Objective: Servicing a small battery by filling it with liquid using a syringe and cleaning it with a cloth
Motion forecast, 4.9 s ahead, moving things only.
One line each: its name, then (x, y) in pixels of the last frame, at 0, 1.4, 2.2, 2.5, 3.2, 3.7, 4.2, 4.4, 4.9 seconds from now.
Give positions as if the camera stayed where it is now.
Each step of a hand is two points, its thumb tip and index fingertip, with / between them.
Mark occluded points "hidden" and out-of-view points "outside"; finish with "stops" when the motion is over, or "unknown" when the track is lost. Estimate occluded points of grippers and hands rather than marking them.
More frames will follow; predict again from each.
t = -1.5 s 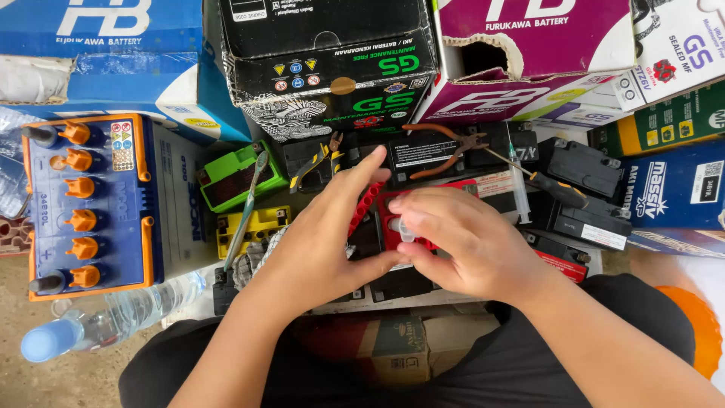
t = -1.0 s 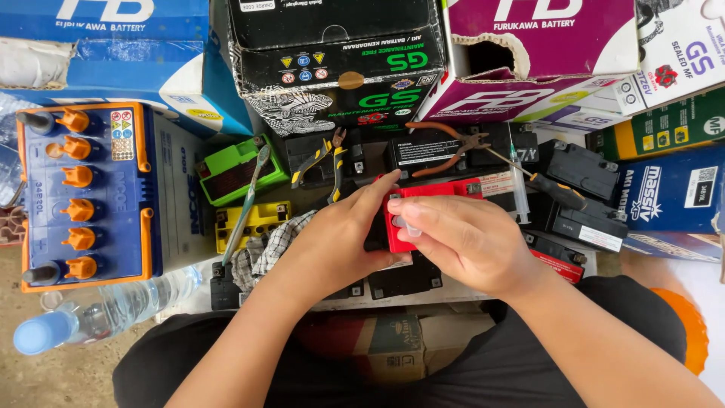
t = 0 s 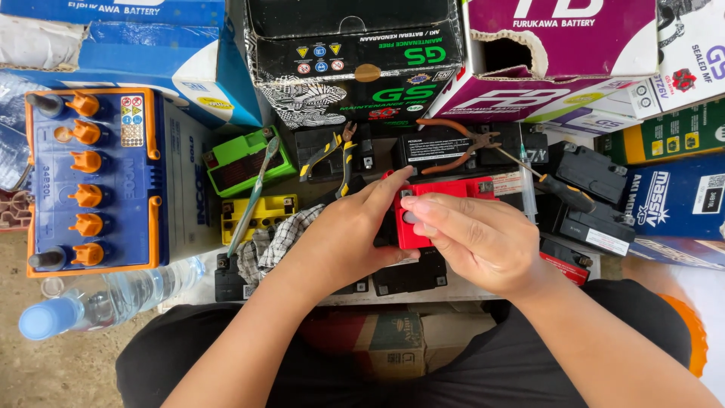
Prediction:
clear plastic syringe: (415, 219) (500, 158) (499, 176) (450, 192) (411, 216) (423, 205) (418, 212) stops
left hand: (408, 258)/(407, 169) (416, 259)/(412, 188) (418, 255)/(407, 183) (417, 255)/(406, 184) (413, 250)/(406, 183) (416, 251)/(405, 178) (419, 260)/(412, 163) (411, 235)/(414, 204) (409, 226)/(418, 202)
right hand: (422, 225)/(422, 202) (520, 156)/(537, 113) (519, 176)/(519, 129) (461, 199)/(447, 162) (413, 221)/(396, 209) (434, 209)/(422, 193) (419, 222)/(407, 207) stops

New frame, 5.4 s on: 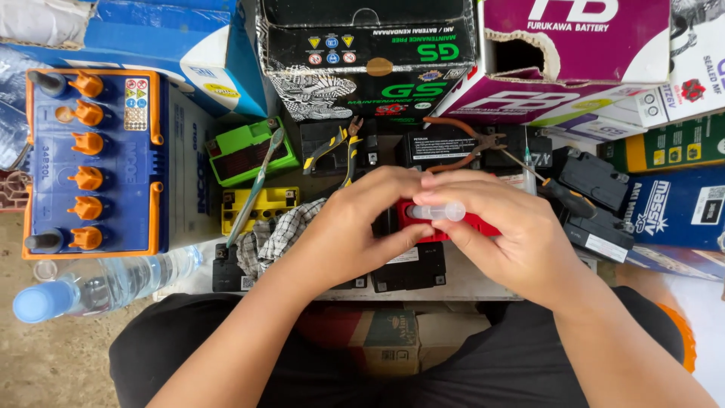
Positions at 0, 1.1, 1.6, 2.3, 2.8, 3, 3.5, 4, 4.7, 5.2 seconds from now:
clear plastic syringe: (436, 211) (515, 190) (515, 186) (491, 197) (497, 196) (530, 191) (568, 165) (583, 134) (567, 147) (539, 186)
red battery cap strip: hidden hidden hidden hidden hidden hidden hidden (395, 181) (382, 188) (391, 179)
left hand: (421, 235)/(428, 190) (426, 253)/(430, 169) (426, 251)/(429, 168) (425, 250)/(429, 169) (425, 251)/(431, 169) (427, 250)/(432, 172) (426, 248)/(434, 168) (366, 185)/(392, 139) (361, 218)/(372, 186) (371, 221)/(381, 184)
right hand: (441, 227)/(425, 200) (492, 212)/(495, 181) (481, 214)/(566, 153) (484, 210)/(493, 184) (477, 213)/(495, 178) (506, 211)/(550, 179) (541, 184)/(581, 143) (548, 180)/(595, 168) (535, 183)/(561, 152) (504, 203)/(514, 191)

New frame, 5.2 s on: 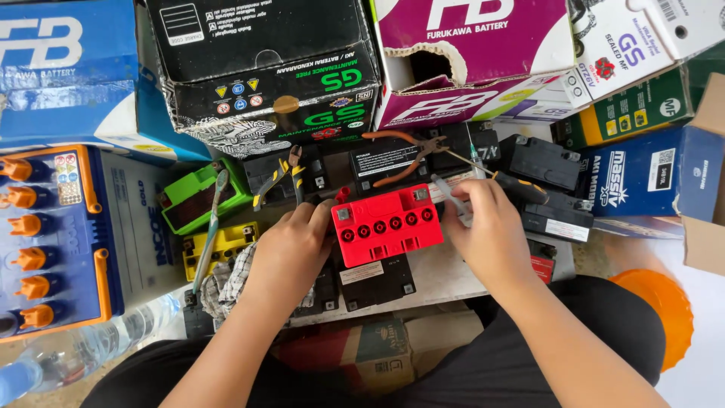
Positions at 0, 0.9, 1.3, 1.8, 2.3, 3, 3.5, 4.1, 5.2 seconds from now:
clear plastic syringe: (452, 198) (439, 197) (438, 205) (438, 205) (438, 205) hidden hidden hidden hidden
small red-topped battery: (387, 226) (387, 226) (387, 226) (387, 226) (384, 219) (380, 214) stops
red battery cap strip: (341, 196) (315, 201) (291, 188) (383, 236) (387, 221) (380, 214) stops
left hand: (327, 240)/(329, 204) (301, 233)/(309, 201) (271, 207)/(288, 175) (349, 251)/(367, 229) (360, 230)/(367, 211) (341, 207)/(346, 182) (340, 157)/(326, 136) (346, 159)/(340, 153) (373, 145)/(352, 145)
right hand: (450, 205)/(454, 194) (437, 204)/(446, 164) (468, 197)/(478, 166) (415, 247)/(411, 231) (417, 220)/(411, 203) (421, 212)/(414, 202) (403, 208)/(407, 166) (403, 206)/(394, 167) (411, 201)/(401, 159)

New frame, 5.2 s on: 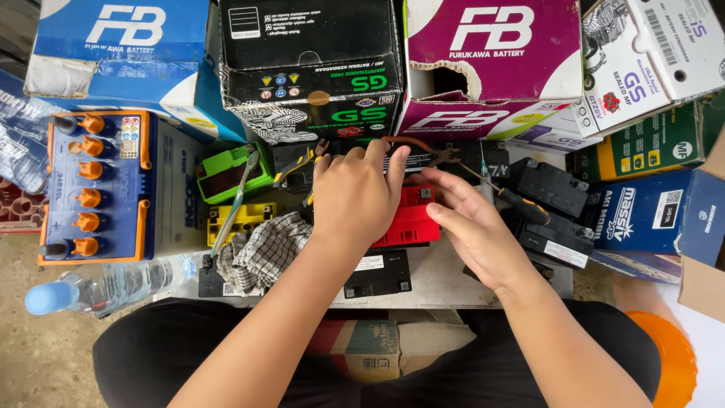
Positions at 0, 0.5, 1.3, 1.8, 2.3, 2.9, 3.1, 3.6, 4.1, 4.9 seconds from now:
left hand: (398, 154)/(380, 152) (399, 153)/(383, 152) (402, 214)/(371, 171) (365, 208)/(354, 175) (362, 214)/(363, 188) (389, 217)/(366, 189) (387, 219)/(365, 191) (358, 216)/(362, 186) (363, 215)/(363, 186) (355, 221)/(361, 187)
right hand: (425, 208)/(422, 170) (425, 210)/(431, 168) (408, 217)/(421, 171) (410, 214)/(429, 165) (419, 212)/(430, 166) (403, 216)/(424, 168) (400, 217)/(424, 169) (403, 218)/(428, 165) (384, 218)/(415, 168) (383, 219)/(419, 167)

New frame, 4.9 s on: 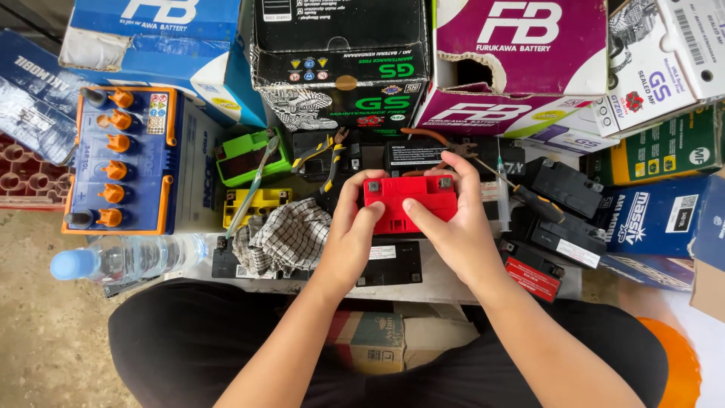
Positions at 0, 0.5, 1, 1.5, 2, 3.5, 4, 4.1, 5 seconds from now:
checkered cloth: (283, 238) (283, 238) (292, 237) (373, 292) (410, 206) (417, 206) (432, 207) (380, 215) (422, 208)
left hand: (378, 205)/(384, 174) (384, 204)/(382, 174) (312, 255)/(306, 223) (357, 313)/(339, 267) (390, 244)/(361, 167) (395, 241)/(381, 169) (394, 242)/(381, 171) (387, 242)/(384, 175) (395, 239)/(382, 169)
right hand: (405, 205)/(442, 157) (421, 198)/(441, 159) (491, 201)/(511, 166) (377, 371)/(417, 327) (404, 223)/(395, 179) (418, 228)/(411, 179) (432, 232)/(423, 181) (390, 234)/(370, 187) (433, 232)/(415, 183)

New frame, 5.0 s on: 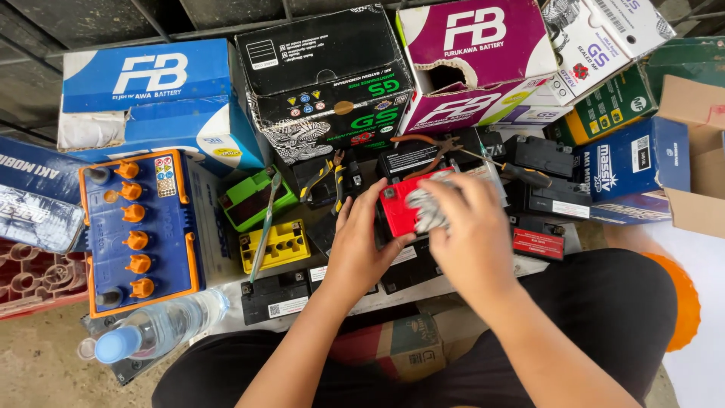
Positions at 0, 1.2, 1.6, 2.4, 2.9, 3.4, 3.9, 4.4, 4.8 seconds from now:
small red-topped battery: (417, 204) (422, 204) (432, 201) (428, 199) (432, 201) (419, 205) stops
checkered cloth: (431, 204) (421, 213) (382, 226) (402, 221) (383, 228) (411, 211) (445, 199) (418, 211) (410, 211)
right hand: (447, 222)/(422, 183) (436, 229)/(408, 192) (401, 241)/(367, 205) (422, 239)/(390, 201) (399, 241)/(367, 210) (422, 231)/(401, 191) (454, 217)/(435, 174) (437, 227)/(405, 190) (421, 227)/(399, 187)

